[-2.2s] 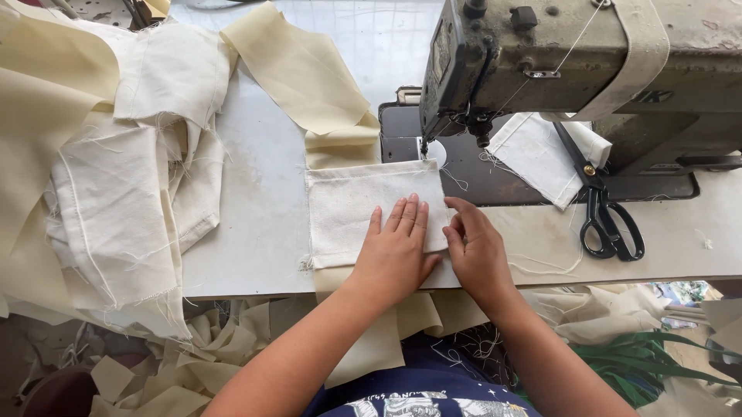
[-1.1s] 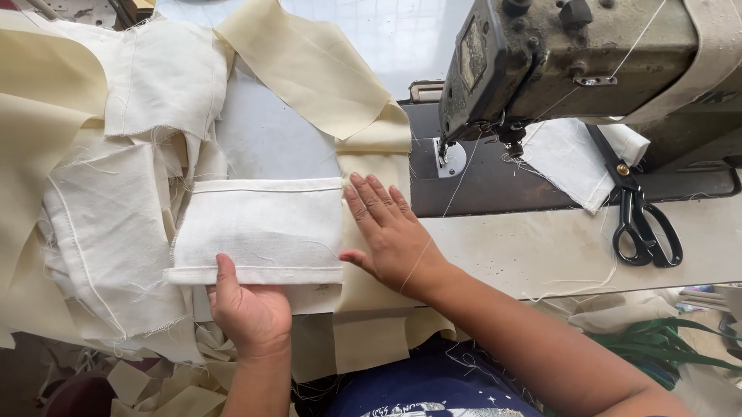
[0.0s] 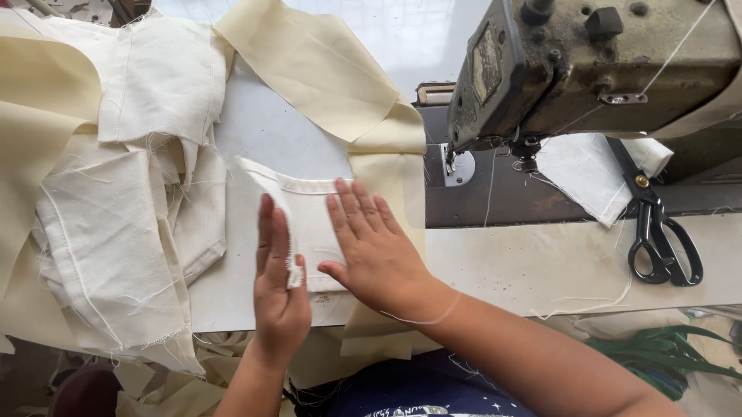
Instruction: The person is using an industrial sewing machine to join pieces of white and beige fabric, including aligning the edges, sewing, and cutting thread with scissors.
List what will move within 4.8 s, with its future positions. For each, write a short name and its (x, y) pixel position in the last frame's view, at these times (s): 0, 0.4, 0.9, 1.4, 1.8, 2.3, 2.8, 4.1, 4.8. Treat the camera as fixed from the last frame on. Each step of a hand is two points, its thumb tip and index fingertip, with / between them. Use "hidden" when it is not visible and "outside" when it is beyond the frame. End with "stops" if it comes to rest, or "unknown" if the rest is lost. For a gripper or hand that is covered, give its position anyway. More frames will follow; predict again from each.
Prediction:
white hemmed fabric piece: (301, 229) (365, 209) (381, 206) (386, 209) (386, 216) (383, 219) (380, 222) (338, 203) (345, 207)
white sewing thread: (488, 208) (488, 208) (488, 208) (488, 208) (488, 208) (488, 208) (488, 208) (536, 221) (517, 345)
long beige fabric strip: (386, 164) (386, 164) (386, 164) (386, 164) (386, 164) (386, 164) (404, 152) (351, 136) (355, 134)
left hand: (296, 262)/(276, 214) (382, 259)/(405, 213) (399, 254)/(425, 215) (425, 263)/(428, 222) (407, 256)/(428, 222) (401, 250)/(421, 226) (418, 246)/(416, 186) (381, 216)/(372, 161) (467, 297)/(468, 297)
right hand: (316, 267)/(325, 199) (361, 270)/(350, 234) (372, 295)/(367, 253) (363, 308)/(362, 261) (411, 382)/(383, 316) (429, 219)/(421, 187) (421, 218)/(419, 182) (544, 253)/(592, 221) (500, 316)/(486, 321)

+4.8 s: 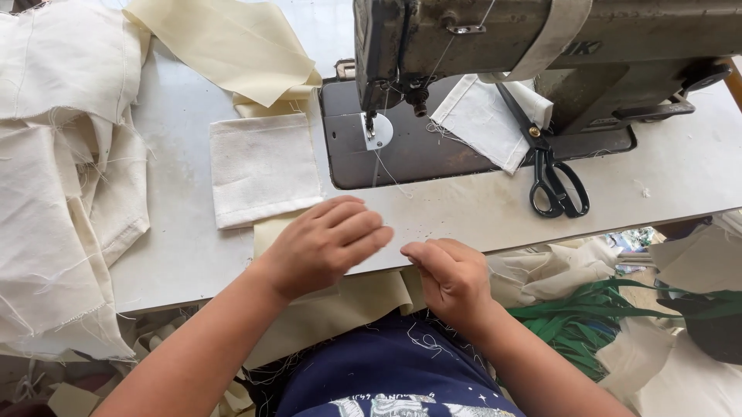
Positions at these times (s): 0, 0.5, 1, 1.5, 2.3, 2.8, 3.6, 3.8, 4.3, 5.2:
black tailor's scissors: (540, 148) (540, 148) (540, 148) (540, 149) (565, 228) (521, 297) (531, 153) stops
white sewing thread: (397, 237) (325, 141) (330, 112) (370, 186) (456, 171) (461, 179) (444, 173) (444, 172) (474, 230) (362, 112)
left hand: (376, 229)/(380, 231) (282, 178)/(291, 188) (253, 200)/(259, 208) (375, 330)/(375, 327) (482, 192)/(490, 206) (502, 210)/(498, 226) (473, 235)/(477, 241) (465, 235)/(469, 238) (461, 240)/(466, 234) (370, 143)/(364, 143)
right hand: (414, 250)/(403, 257) (425, 220)/(411, 207) (294, 149)/(281, 148) (529, 188)/(545, 169) (562, 282)/(558, 256) (552, 365)/(500, 331) (530, 202)/(544, 188) (522, 207)/(515, 182) (477, 230)/(475, 237) (400, 117)/(401, 116)

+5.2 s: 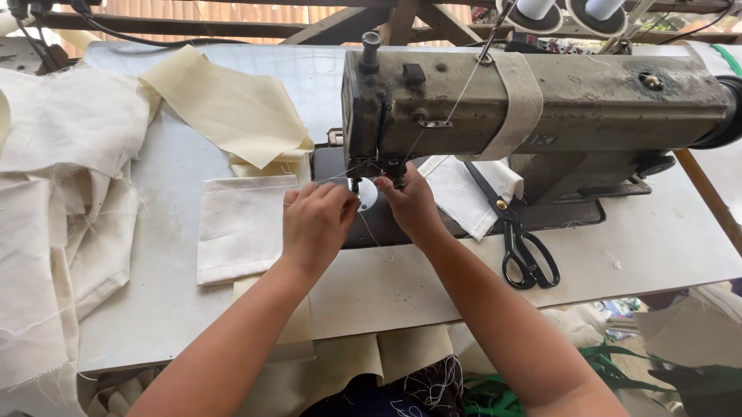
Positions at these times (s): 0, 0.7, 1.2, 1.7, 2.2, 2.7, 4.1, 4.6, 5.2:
left hand: (355, 206)/(350, 206) (345, 187)/(345, 193) (349, 186)/(348, 192) (352, 185)/(346, 191) (352, 186)/(348, 188) (353, 186)/(350, 187) (349, 186)/(346, 184) (350, 184)/(352, 187) (350, 191)/(350, 192)
right hand: (385, 182)/(386, 181) (389, 183)/(397, 189) (382, 186)/(391, 188) (358, 185)/(379, 199) (363, 190)/(368, 187) (358, 185)/(369, 183) (396, 225)/(403, 224) (362, 186)/(363, 186) (363, 190)/(361, 191)

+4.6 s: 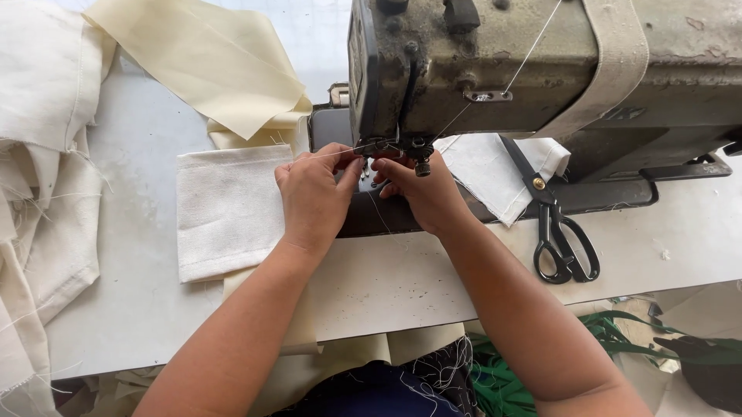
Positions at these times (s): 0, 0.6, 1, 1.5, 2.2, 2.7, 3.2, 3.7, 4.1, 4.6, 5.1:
white sewing thread: (351, 153) (356, 164) (357, 164) (357, 165) (355, 168) (354, 164) (341, 163) (344, 160) (344, 155) (350, 157) (350, 164)
left hand: (356, 158)/(359, 160) (356, 165)/(357, 167) (364, 164)/(361, 167) (362, 165)/(357, 169) (361, 166)/(359, 169) (357, 161)/(357, 169) (342, 171)/(355, 181) (337, 180)/(351, 187) (347, 166)/(349, 173) stops
right hand: (371, 160)/(372, 158) (372, 164)/(369, 164) (371, 166)/(367, 163) (375, 169)/(370, 163) (369, 161)/(367, 165) (375, 165)/(366, 179) (450, 229)/(434, 228) (367, 164)/(361, 166) (368, 166)/(362, 163) (611, 336)/(618, 318) (377, 163)/(384, 169)

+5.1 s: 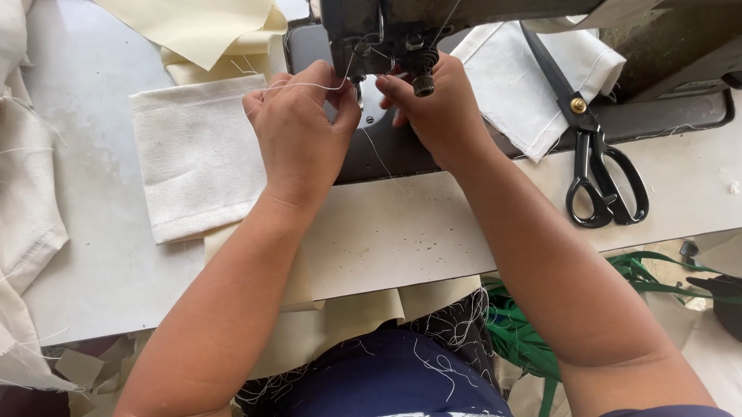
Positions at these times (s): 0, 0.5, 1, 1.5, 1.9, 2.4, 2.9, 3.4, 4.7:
white sewing thread: (343, 85) (341, 81) (350, 106) (392, 197) (458, 284) (357, 67) (466, 238) (364, 76) (401, 221)
left hand: (346, 90)/(342, 99) (346, 89)/(344, 101) (323, 131)/(333, 82) (425, 302)/(454, 285) (441, 297)/(440, 295) (355, 312)/(360, 314) (428, 268)/(460, 243) (345, 234)/(348, 222) (411, 257)/(422, 265)
right hand: (377, 83)/(386, 90) (360, 85)/(354, 89) (389, 127)/(384, 128) (458, 291)/(450, 287) (468, 252)/(465, 245) (408, 49)/(410, 45) (456, 235)/(451, 240) (397, 52)/(396, 37) (432, 270)/(410, 262)

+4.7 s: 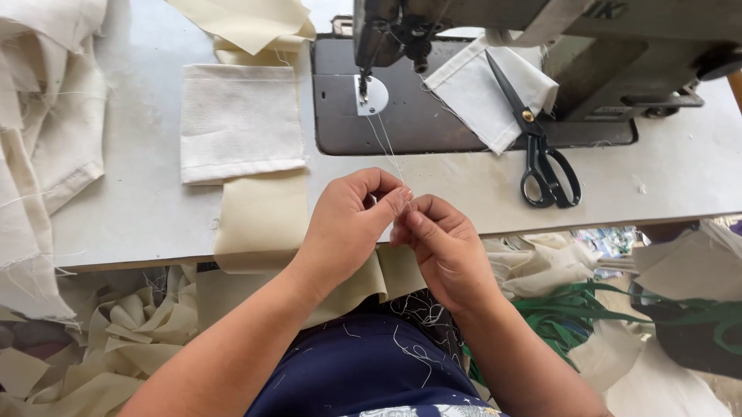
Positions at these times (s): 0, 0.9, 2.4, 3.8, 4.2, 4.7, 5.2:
white sewing thread: (397, 168) (413, 210) (359, 83) (358, 80) (361, 80) (373, 93) (384, 117)
left hand: (403, 190)/(411, 200) (421, 225)/(429, 229) (350, 83)/(347, 92) (349, 80)/(343, 89) (351, 81)/(345, 90) (360, 83)/(352, 93) (318, 69)/(317, 83)
right hand: (417, 212)/(399, 210) (467, 215)/(449, 217) (389, 95)/(396, 100) (393, 118)/(396, 119) (382, 100)/(386, 102) (383, 104)/(390, 119) (408, 150)/(404, 153)

